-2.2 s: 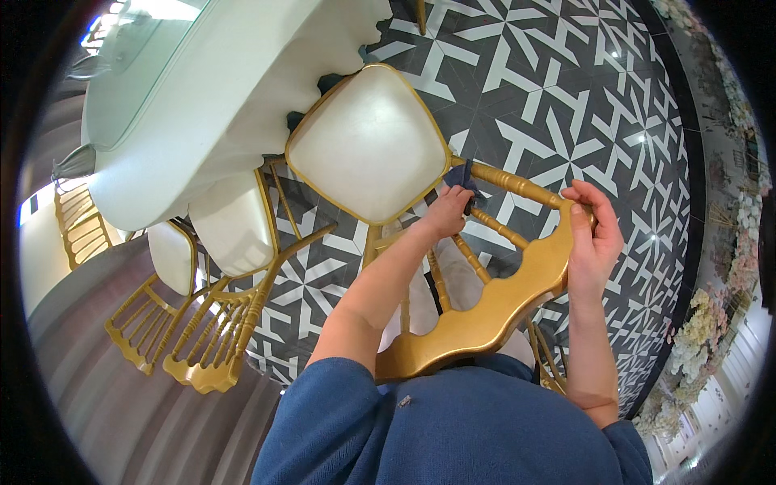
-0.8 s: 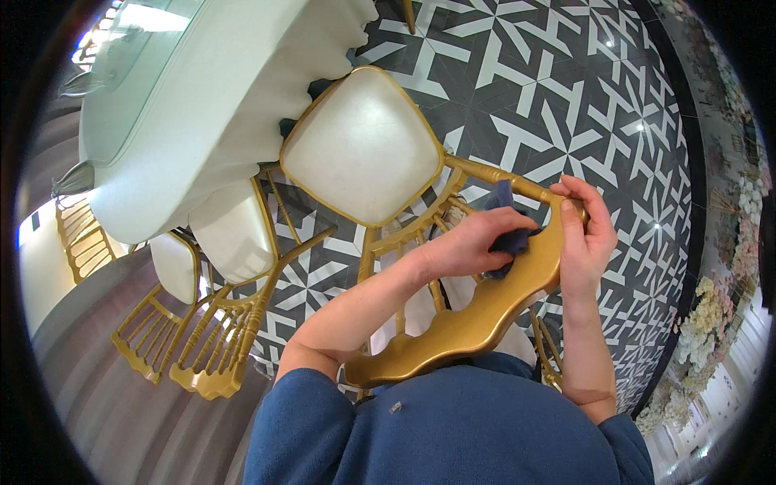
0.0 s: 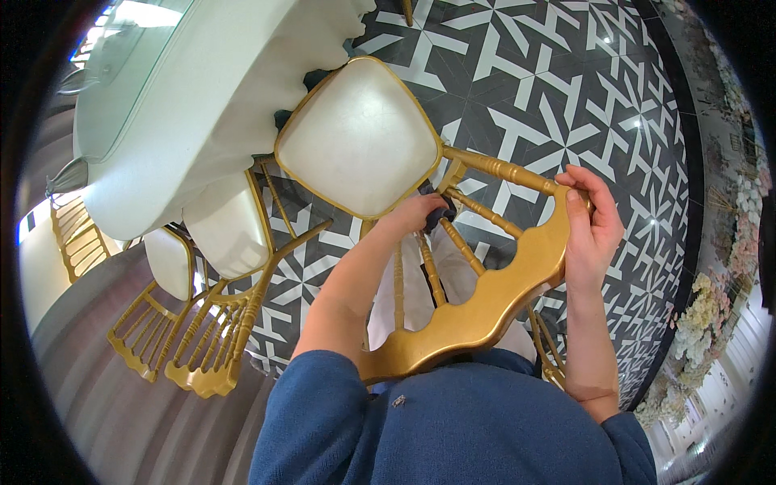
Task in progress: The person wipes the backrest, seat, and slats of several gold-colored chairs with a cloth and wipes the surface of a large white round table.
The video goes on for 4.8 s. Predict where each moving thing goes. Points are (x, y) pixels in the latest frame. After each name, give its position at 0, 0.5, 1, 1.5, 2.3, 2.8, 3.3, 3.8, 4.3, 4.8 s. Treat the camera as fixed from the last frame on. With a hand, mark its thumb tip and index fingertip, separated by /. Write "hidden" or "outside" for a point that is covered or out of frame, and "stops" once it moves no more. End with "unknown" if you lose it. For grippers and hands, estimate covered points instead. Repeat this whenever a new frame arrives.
dark blue cloth: (438, 212) (475, 254) (413, 216) (425, 233) (401, 232) (406, 247) (399, 309) (385, 284) (396, 228) (458, 159)
gold chair with white seat: (410, 200) (399, 212) (394, 209) (391, 208) (389, 212) (387, 217) (384, 222) (384, 217) (386, 210) (385, 198)
left hand: (431, 218)/(447, 211) (473, 275)/(491, 262) (403, 221)/(424, 209) (418, 247)/(432, 242) (386, 238)/(409, 225) (399, 258)/(411, 253) (388, 314)/(410, 299) (391, 286)/(386, 273) (396, 236)/(391, 222) (452, 163)/(452, 145)
right hand: (573, 191)/(571, 170) (573, 187)/(569, 167) (578, 189)/(574, 168) (579, 187)/(573, 168) (583, 183)/(577, 166) (584, 179)/(577, 160) (585, 177)/(576, 157) (586, 176)/(577, 158) (586, 183)/(580, 164) (585, 186)/(580, 167)

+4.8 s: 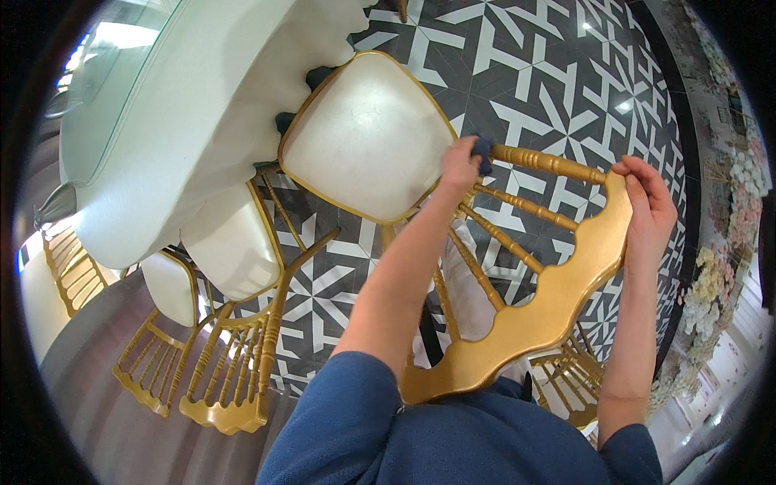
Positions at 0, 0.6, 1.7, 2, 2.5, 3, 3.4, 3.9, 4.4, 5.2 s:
dark blue cloth: (483, 154) (374, 203) (317, 184) (311, 117) (398, 62) (380, 78) (396, 153) (394, 142) (448, 182) (391, 193)
gold chair with white seat: (427, 196) (424, 201) (416, 188) (419, 181) (429, 173) (433, 171) (428, 174) (438, 172) (438, 173) (425, 202)
left hand: (477, 158)/(476, 140) (363, 206)/(364, 194) (316, 189)/(306, 183) (311, 124)/(306, 113) (410, 79)/(411, 73) (384, 101)/(381, 96) (387, 189)/(395, 170) (391, 167)/(402, 154) (433, 204)/(436, 197) (374, 181)/(386, 172)
right hand: (630, 176)/(625, 158) (633, 187)/(631, 168) (641, 197)/(637, 183) (612, 204)/(611, 180) (609, 205)/(607, 179) (605, 202)/(608, 180) (603, 200)/(605, 177) (605, 200)/(606, 177) (607, 199)/(609, 178) (602, 181)/(602, 170)

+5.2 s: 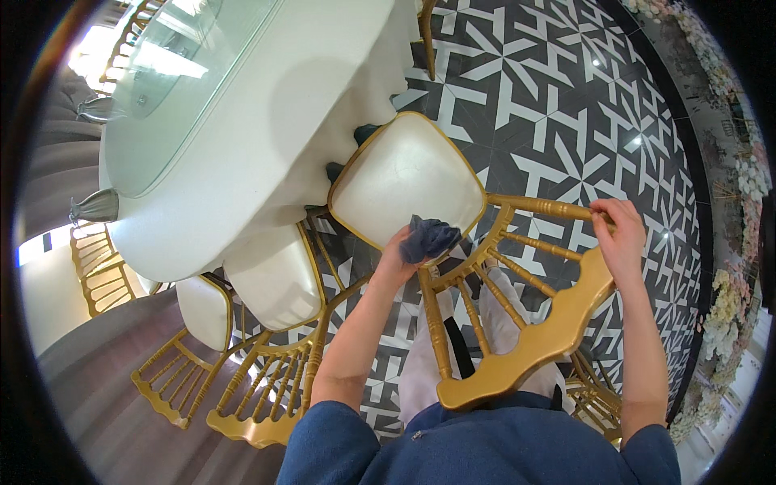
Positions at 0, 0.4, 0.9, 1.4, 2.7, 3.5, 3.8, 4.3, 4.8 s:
dark blue cloth: (428, 240) (465, 296) (605, 247) (575, 305) (423, 381) hidden hidden hidden outside
gold chair with white seat: (458, 246) (484, 258) (497, 266) (497, 266) (474, 265) (437, 250) (433, 254) (441, 256) (454, 245)
left hand: (413, 230)/(423, 222) (458, 285)/(460, 270) (601, 244)/(602, 234) (566, 330)/(580, 322) (399, 378)/(413, 356) (403, 400)/(394, 376) (408, 409)/(405, 390) (436, 396)/(429, 416) outside
right hand: (598, 217)/(597, 208) (596, 212)/(591, 205) (619, 238)/(613, 229) (631, 255)/(626, 247) (582, 250)/(582, 241) (629, 197)/(620, 185) (603, 115)/(590, 109) (576, 28)/(563, 27) outside

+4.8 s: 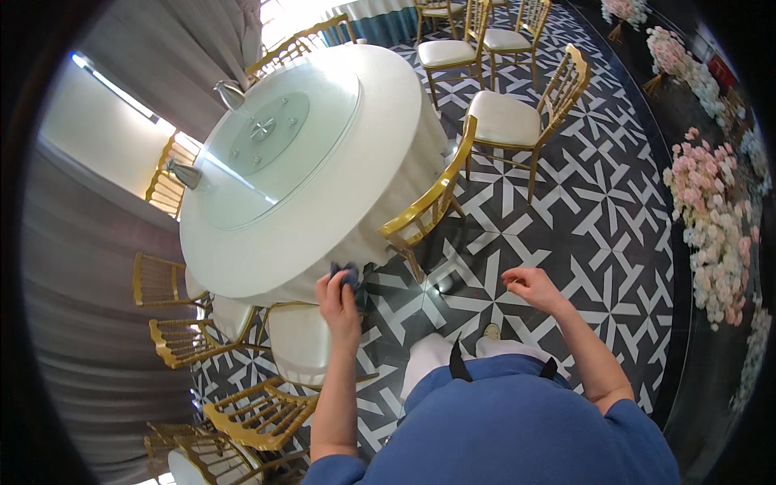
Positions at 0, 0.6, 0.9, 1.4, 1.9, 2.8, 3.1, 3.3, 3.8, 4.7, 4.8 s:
dark blue cloth: (350, 280) (413, 214) (447, 178) (465, 133) (458, 182) (439, 287) (487, 326) (495, 313) (512, 281) (455, 301) (457, 301)
gold chair with white seat: (424, 224) (424, 224) (424, 224) (424, 224) (424, 224) (462, 227) (492, 243) (501, 244) (507, 229) (489, 223) (488, 224)
left hand: (345, 286)/(344, 275) (417, 230)/(411, 205) (450, 198)/(450, 171) (480, 151)/(483, 129) (432, 140)/(426, 129) (422, 268)/(423, 268) (473, 304)/(471, 305) (484, 302)/(476, 304) (513, 288)/(511, 278) (455, 298)/(451, 295) (460, 300)/(456, 296)
right hand: (508, 287)/(503, 278) (514, 215)/(509, 209) (503, 165)/(498, 161) (500, 137)/(494, 135) (493, 133)/(478, 119) (520, 160)/(514, 153) (558, 184)/(554, 176) (570, 187)/(560, 180) (556, 160)/(543, 155) (554, 195)/(547, 189) (555, 193)/(547, 188)

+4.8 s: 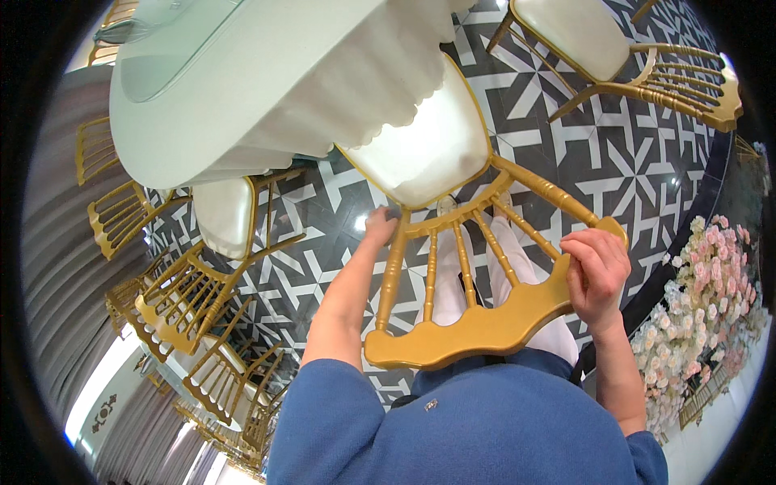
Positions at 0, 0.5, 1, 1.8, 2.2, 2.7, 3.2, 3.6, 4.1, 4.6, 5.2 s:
dark blue cloth: (392, 217) (439, 238) (443, 276) (463, 234) (471, 289) (459, 210) (484, 223) (510, 274) (481, 216) (493, 205) (535, 236)
gold chair with white seat: (449, 204) (451, 208) (455, 211) (457, 211) (459, 209) (461, 203) (465, 204) (469, 203) (464, 196) (471, 194) (482, 196)
left hand: (394, 219)/(394, 209) (435, 247)/(441, 242) (420, 285)/(446, 284) (448, 236)/(465, 231) (454, 306)/(486, 296) (449, 221)/(463, 216) (469, 225)/(489, 217) (493, 288)/(524, 277) (466, 217)/(478, 210) (483, 210)/(503, 195) (517, 243)/(542, 230)
right hand: (576, 256)/(571, 245) (578, 255)/(572, 244) (581, 256)/(575, 245) (578, 254)/(573, 245) (578, 254)/(574, 244) (578, 256)/(573, 244) (588, 258)/(588, 241) (609, 257)/(610, 232) (613, 205)/(612, 190) (611, 204)/(609, 191) (625, 206)/(621, 188)

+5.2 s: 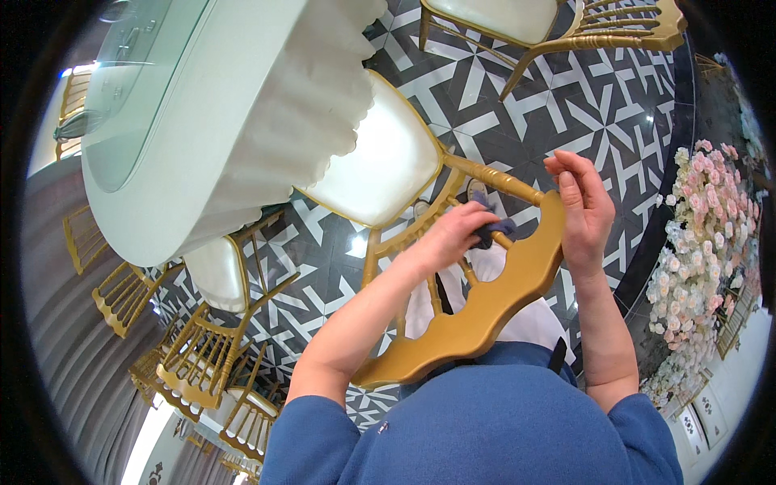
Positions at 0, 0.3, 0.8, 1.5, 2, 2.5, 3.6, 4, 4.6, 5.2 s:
dark blue cloth: (492, 229) (467, 176) (499, 181) (445, 138) (445, 160) (388, 245) (449, 183) (442, 204) (429, 216) (407, 230)
gold chair with white seat: (418, 209) (432, 203) (431, 190) (436, 165) (426, 171) (416, 184) (415, 188) (420, 186) (417, 196) (410, 206)
left hand: (476, 241)/(498, 221) (461, 195)/(472, 168) (482, 196)/(501, 169) (434, 147)/(440, 129) (440, 170)/(447, 157) (385, 248)/(388, 240) (439, 195)/(447, 188) (429, 213)/(437, 205) (422, 223)/(417, 213) (404, 233)/(395, 220)
right hand: (567, 174)/(558, 156) (570, 175)/(561, 154) (568, 181)/(560, 159) (559, 193)/(551, 169) (558, 194)/(548, 174) (562, 188)/(548, 173) (561, 186)/(548, 175) (560, 187)/(548, 175) (561, 182)/(547, 172) (561, 180)/(548, 167)

